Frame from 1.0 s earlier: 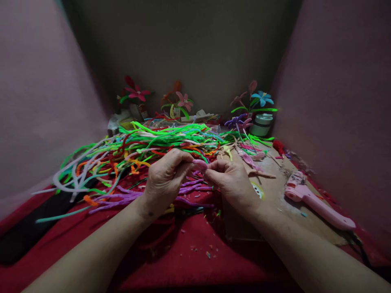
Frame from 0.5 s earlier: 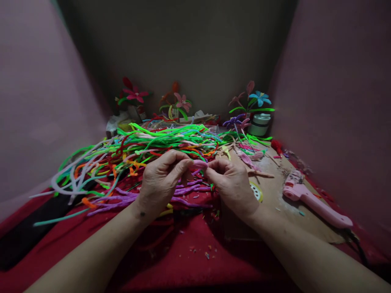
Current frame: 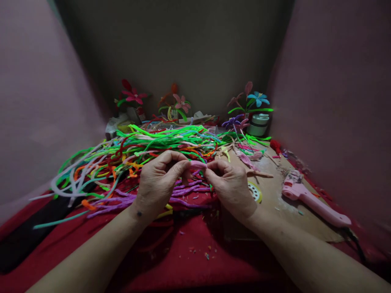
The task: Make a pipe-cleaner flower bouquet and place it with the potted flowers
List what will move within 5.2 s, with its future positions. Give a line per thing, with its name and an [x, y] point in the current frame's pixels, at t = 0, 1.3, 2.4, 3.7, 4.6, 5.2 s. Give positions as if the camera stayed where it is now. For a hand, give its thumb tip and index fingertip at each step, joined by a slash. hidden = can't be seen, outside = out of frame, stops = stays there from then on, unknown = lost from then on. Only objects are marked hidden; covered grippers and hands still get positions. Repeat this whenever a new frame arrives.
left hand: [189, 161]/[190, 164] [178, 152]/[175, 156] [188, 158]/[188, 158] [189, 164]/[192, 163] stops
right hand: [207, 170]/[203, 174] [201, 170]/[205, 172] [215, 166]/[208, 166] [201, 173]/[205, 176] stops

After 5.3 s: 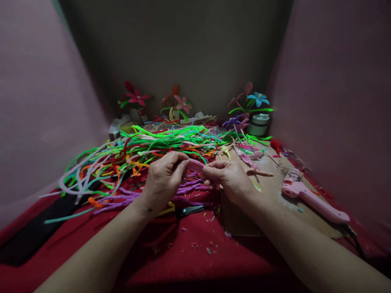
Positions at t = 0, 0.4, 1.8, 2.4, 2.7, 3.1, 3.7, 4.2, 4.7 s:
pink pipe-cleaner petal: [195, 165] [196, 170] [205, 155] [218, 151] [223, 147] [217, 155] [221, 160] stops
pink pipe-cleaner petal: [246, 159] [246, 159] [246, 159] [246, 159] [246, 159] [246, 159] [246, 159] [257, 145] [215, 173]
left hand: [190, 162]/[191, 164] [191, 166]/[195, 169] [195, 163]/[191, 168] [199, 166]/[192, 168] [200, 165]/[194, 162] [206, 169]/[201, 169] [208, 174]/[205, 173] [205, 176]/[204, 170] [220, 179]/[215, 185]
right hand: [201, 169]/[203, 172] [200, 177]/[203, 182] [205, 166]/[207, 168] [220, 161]/[223, 156] [225, 157]/[228, 153] [227, 160]/[224, 158] [254, 150]/[252, 151] [249, 140]/[251, 147] [217, 172]/[217, 172]

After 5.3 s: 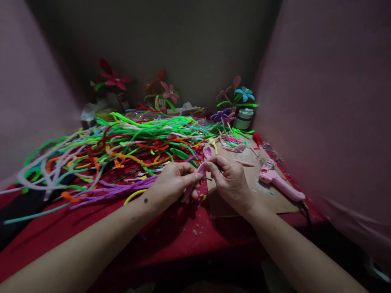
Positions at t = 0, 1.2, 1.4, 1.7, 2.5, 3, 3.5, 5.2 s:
pink pipe-cleaner petal: [200, 172] [195, 164] [191, 159] [176, 149] [174, 151] [177, 153] stops
pink hot glue gun: [276, 179] [288, 160] [290, 136] [269, 81] [215, 156] [213, 159] stops
left hand: [206, 176]/[199, 183] [196, 169]/[192, 176] [191, 165]/[188, 169] [181, 154]/[177, 160] [178, 155]/[173, 164] [180, 159]/[176, 164] stops
right hand: [207, 163]/[202, 168] [281, 173]/[281, 171] [286, 151]/[286, 152] [273, 91]/[268, 82] [210, 172]/[203, 161] [209, 174]/[204, 171] [210, 175]/[204, 169] [210, 173]/[201, 158]

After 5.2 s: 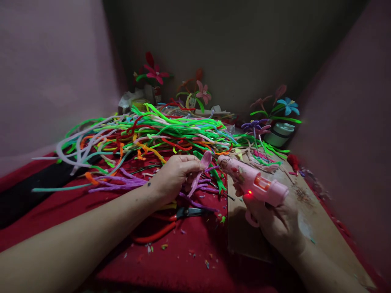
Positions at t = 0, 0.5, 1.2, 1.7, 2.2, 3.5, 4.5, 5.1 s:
pink hot glue gun: [254, 181] [251, 181] [250, 182] [250, 182] hidden [247, 185] [247, 186] [250, 182]

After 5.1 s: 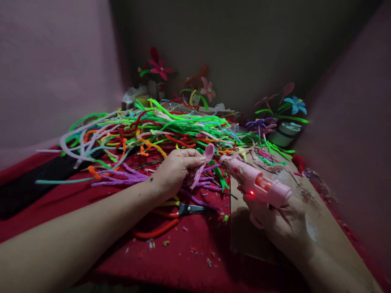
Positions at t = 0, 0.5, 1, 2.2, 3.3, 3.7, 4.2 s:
pink pipe-cleaner petal: [208, 154] [210, 156] [211, 157] [212, 160] [213, 160] [211, 157] [211, 158]
pale pink pipe-cleaner petal: [276, 168] [276, 168] hidden [279, 164] [228, 162] [226, 168] [228, 165]
pink hot glue gun: [256, 181] [260, 180] [281, 169] [335, 233] stops
left hand: [208, 160]/[200, 166] [210, 163]/[202, 168] [211, 164]/[203, 169] [214, 166]/[204, 171] [217, 168]/[205, 173] [214, 164]/[206, 168] [214, 166]/[201, 170]
right hand: [244, 197]/[234, 183] [249, 195]/[240, 173] [268, 185]/[262, 171] [288, 162]/[281, 161] [223, 158]/[227, 164] [220, 167]/[220, 164] [223, 161]/[226, 163]

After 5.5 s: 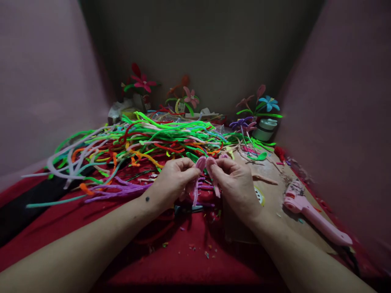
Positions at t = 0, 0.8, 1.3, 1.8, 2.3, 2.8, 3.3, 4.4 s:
right hand: [207, 162]/[208, 172] [208, 166]/[206, 173] [208, 166]/[207, 176] [207, 165]/[206, 176] [208, 166]/[204, 174] [210, 167]/[198, 167] [210, 168]/[200, 171] [201, 173]/[203, 179]

